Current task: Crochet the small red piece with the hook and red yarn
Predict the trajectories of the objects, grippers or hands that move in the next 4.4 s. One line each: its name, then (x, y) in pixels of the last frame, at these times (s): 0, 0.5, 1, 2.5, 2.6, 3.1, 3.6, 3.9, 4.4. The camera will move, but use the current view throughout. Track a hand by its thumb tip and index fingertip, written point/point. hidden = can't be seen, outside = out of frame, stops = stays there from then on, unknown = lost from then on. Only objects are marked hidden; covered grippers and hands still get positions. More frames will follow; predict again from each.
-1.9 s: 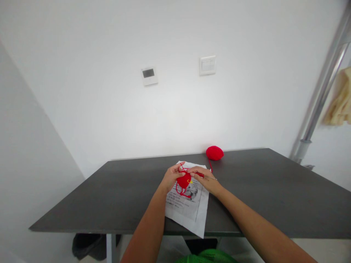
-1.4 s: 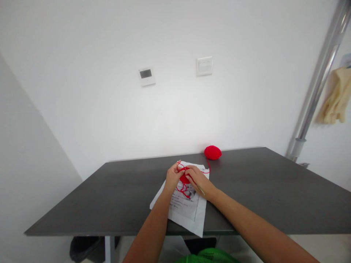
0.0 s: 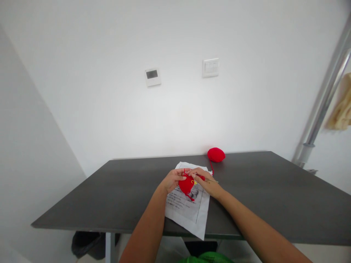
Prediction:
small red crochet piece with yellow stitch marker: (186, 184) (184, 184) (178, 180) (179, 182) (180, 182) (185, 184) (185, 181) stops
crochet hook with red grip: (201, 177) (201, 177) (203, 176) (206, 172) (206, 172) (201, 178) (204, 173) (206, 172) (207, 171)

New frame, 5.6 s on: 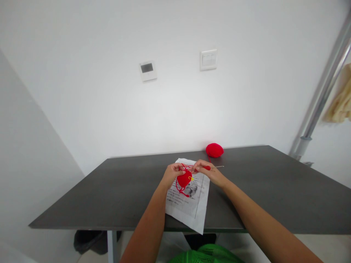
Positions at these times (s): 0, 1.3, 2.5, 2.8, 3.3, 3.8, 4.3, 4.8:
crochet hook with red grip: (207, 167) (202, 169) (195, 180) (194, 178) stops
right hand: (196, 168)/(194, 170) (192, 168)/(191, 171) (189, 176)/(183, 175) (189, 175)/(185, 175) stops

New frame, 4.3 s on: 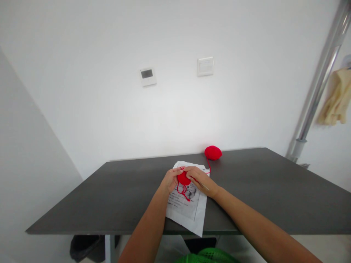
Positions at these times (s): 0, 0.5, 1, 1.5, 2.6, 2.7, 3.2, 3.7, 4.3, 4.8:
crochet hook with red grip: (193, 180) (194, 178) (200, 171) (201, 170) (201, 170) (202, 169) (202, 170) (203, 166) (201, 171) (198, 173)
right hand: (190, 178)/(185, 178) (189, 176)/(186, 178) (192, 170)/(191, 173) (193, 171)/(192, 174) (192, 171)/(192, 174) (193, 169)/(193, 173) (193, 170)/(193, 173) (195, 167)/(197, 168) (193, 170)/(191, 172) (192, 172)/(188, 172)

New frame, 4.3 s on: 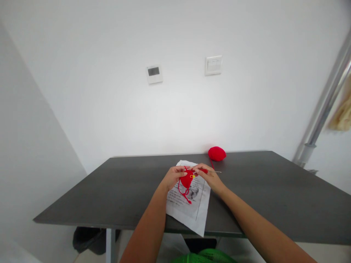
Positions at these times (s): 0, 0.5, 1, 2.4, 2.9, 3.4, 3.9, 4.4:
small red crochet piece with yellow stitch marker: (186, 179) (186, 176) (186, 173) (182, 178) (178, 181) (177, 181) (176, 183) (176, 186)
crochet hook with red grip: (205, 171) (201, 174) (199, 176) (202, 175) (205, 170) (205, 172) stops
left hand: (188, 174)/(191, 168) (190, 171)/(189, 166) (187, 168)/(189, 165) (187, 173)/(188, 167) (185, 177)/(187, 172) (183, 178)/(186, 175) (182, 181)/(184, 178) (183, 185)/(184, 182)
right hand: (196, 169)/(194, 171) (195, 172)/(191, 172) (194, 174)/(189, 172) (195, 174)/(191, 174) (196, 169)/(195, 172) (196, 173)/(194, 175) (197, 177)/(194, 179) (198, 177)/(196, 179)

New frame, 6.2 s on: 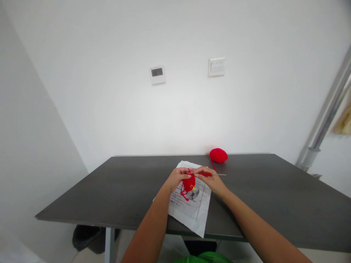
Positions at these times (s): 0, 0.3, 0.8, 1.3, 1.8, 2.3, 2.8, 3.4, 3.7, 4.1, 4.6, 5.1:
crochet hook with red grip: (207, 174) (208, 173) (211, 171) (211, 172) (206, 176) (200, 180) (202, 180) (200, 182) (200, 182) (199, 182) (204, 176) (203, 179)
left hand: (192, 177)/(194, 172) (192, 176)/(193, 170) (192, 179)/(193, 172) (191, 179)/(193, 173) (191, 179)/(192, 173) (192, 178)/(192, 173) (191, 173)/(190, 167) (190, 171)/(191, 168) (190, 173)/(190, 167) (187, 173)/(189, 167) (186, 173)/(188, 167) (185, 174)/(187, 170)
right hand: (196, 174)/(194, 174) (196, 174)/(196, 174) (199, 173)/(199, 174) (199, 174)/(199, 176) (196, 177)/(196, 180) (193, 179)/(193, 181) (195, 178)/(190, 176) (194, 177)/(189, 175) (193, 179)/(189, 178) (192, 180)/(188, 178) (195, 172)/(191, 174) (196, 178)/(192, 179)

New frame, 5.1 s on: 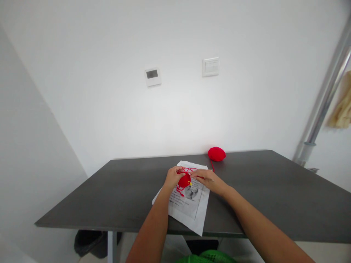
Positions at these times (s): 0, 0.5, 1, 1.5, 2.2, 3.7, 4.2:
crochet hook with red grip: (202, 178) (204, 175) (208, 169) (207, 170) (207, 170) (200, 181) (204, 175)
left hand: (184, 174)/(186, 170) (185, 176)/(186, 172) (187, 176)/(186, 174) (189, 176)/(190, 170) stops
right hand: (195, 177)/(191, 179) (195, 175)/(193, 176) (198, 170)/(198, 172) (198, 169)/(197, 169) (197, 169)/(196, 169) (193, 177)/(189, 179) (194, 174)/(191, 172)

